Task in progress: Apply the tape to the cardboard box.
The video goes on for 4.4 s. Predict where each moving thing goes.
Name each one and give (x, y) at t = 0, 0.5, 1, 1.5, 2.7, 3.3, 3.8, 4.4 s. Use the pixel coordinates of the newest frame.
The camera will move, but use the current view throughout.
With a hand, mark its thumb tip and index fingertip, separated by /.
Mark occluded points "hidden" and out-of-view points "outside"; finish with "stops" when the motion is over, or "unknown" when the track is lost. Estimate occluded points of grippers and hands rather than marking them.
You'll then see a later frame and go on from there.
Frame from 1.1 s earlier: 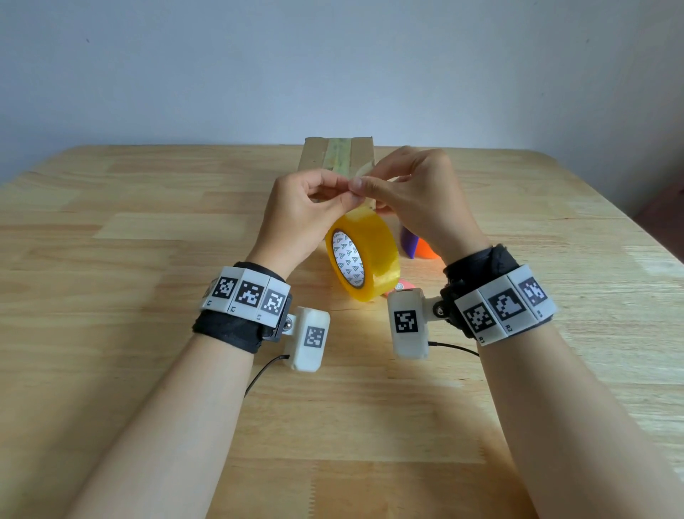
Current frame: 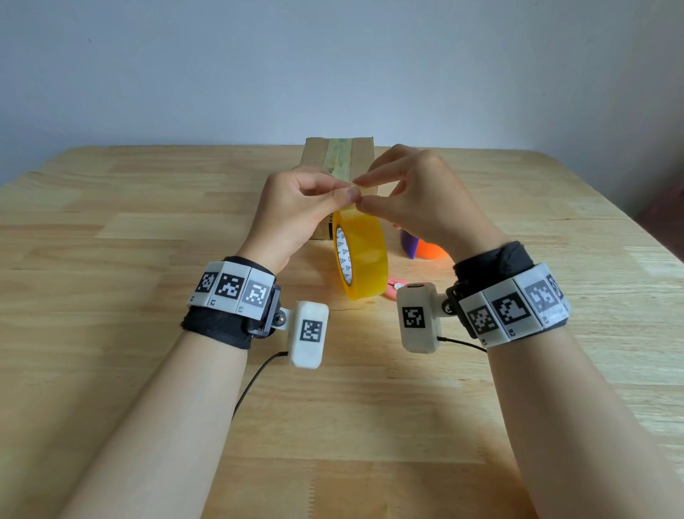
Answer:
yellow tape roll: (359, 253) (360, 251) (362, 250) (360, 252) (416, 230) (503, 278) (462, 268) (462, 268)
cardboard box: (337, 177) (337, 177) (337, 177) (337, 177) (337, 177) (337, 177) (337, 177) (331, 215)
left hand: (358, 190)/(353, 185) (347, 185)/(347, 187) (346, 188)/(356, 195) (349, 192)/(351, 188) (432, 233)/(388, 195) (409, 203)/(412, 188) (299, 189)/(300, 170) (293, 199)/(293, 199)
right hand: (357, 194)/(353, 181) (358, 189)/(358, 194) (364, 185)/(359, 193) (346, 199)/(357, 202) (418, 163)/(404, 222) (471, 264)/(495, 256) (436, 175)/(442, 206) (374, 189)/(383, 224)

